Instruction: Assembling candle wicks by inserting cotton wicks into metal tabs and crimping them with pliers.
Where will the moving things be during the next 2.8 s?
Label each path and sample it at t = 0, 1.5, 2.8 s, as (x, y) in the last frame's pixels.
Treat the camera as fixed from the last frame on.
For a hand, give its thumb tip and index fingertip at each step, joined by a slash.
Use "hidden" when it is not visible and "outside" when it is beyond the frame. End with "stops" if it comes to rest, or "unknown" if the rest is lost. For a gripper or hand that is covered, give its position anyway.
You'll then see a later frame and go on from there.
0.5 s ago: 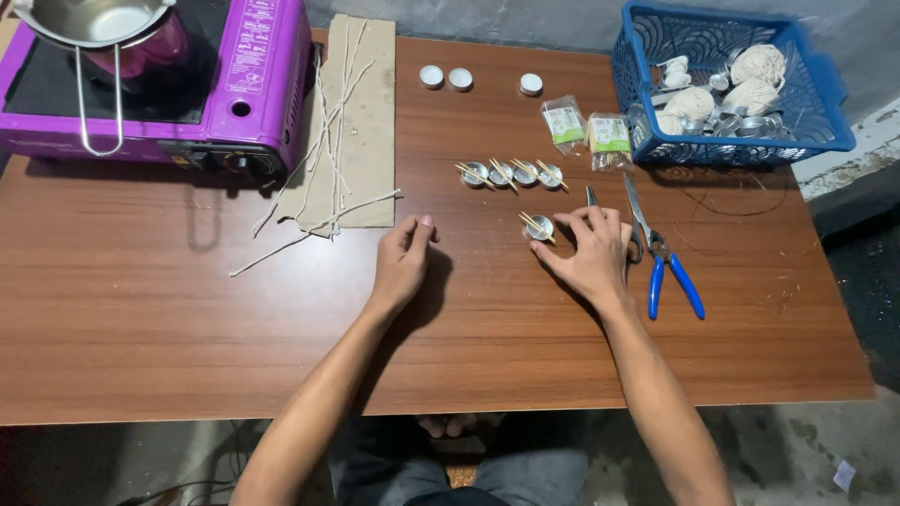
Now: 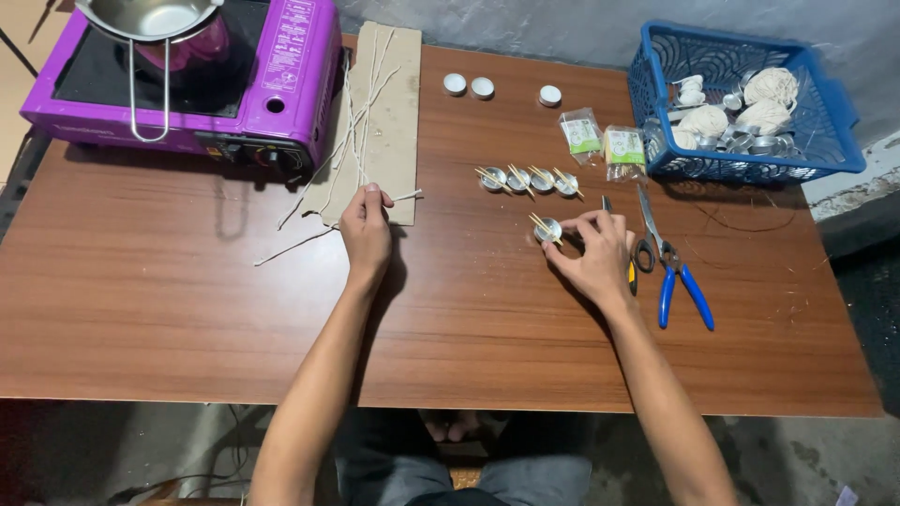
metal tealight cup with wick and toothpicks: (547, 231) (468, 176) (467, 180)
right hand: (547, 246)/(564, 231) (464, 187)/(481, 175) (486, 191)/(492, 189)

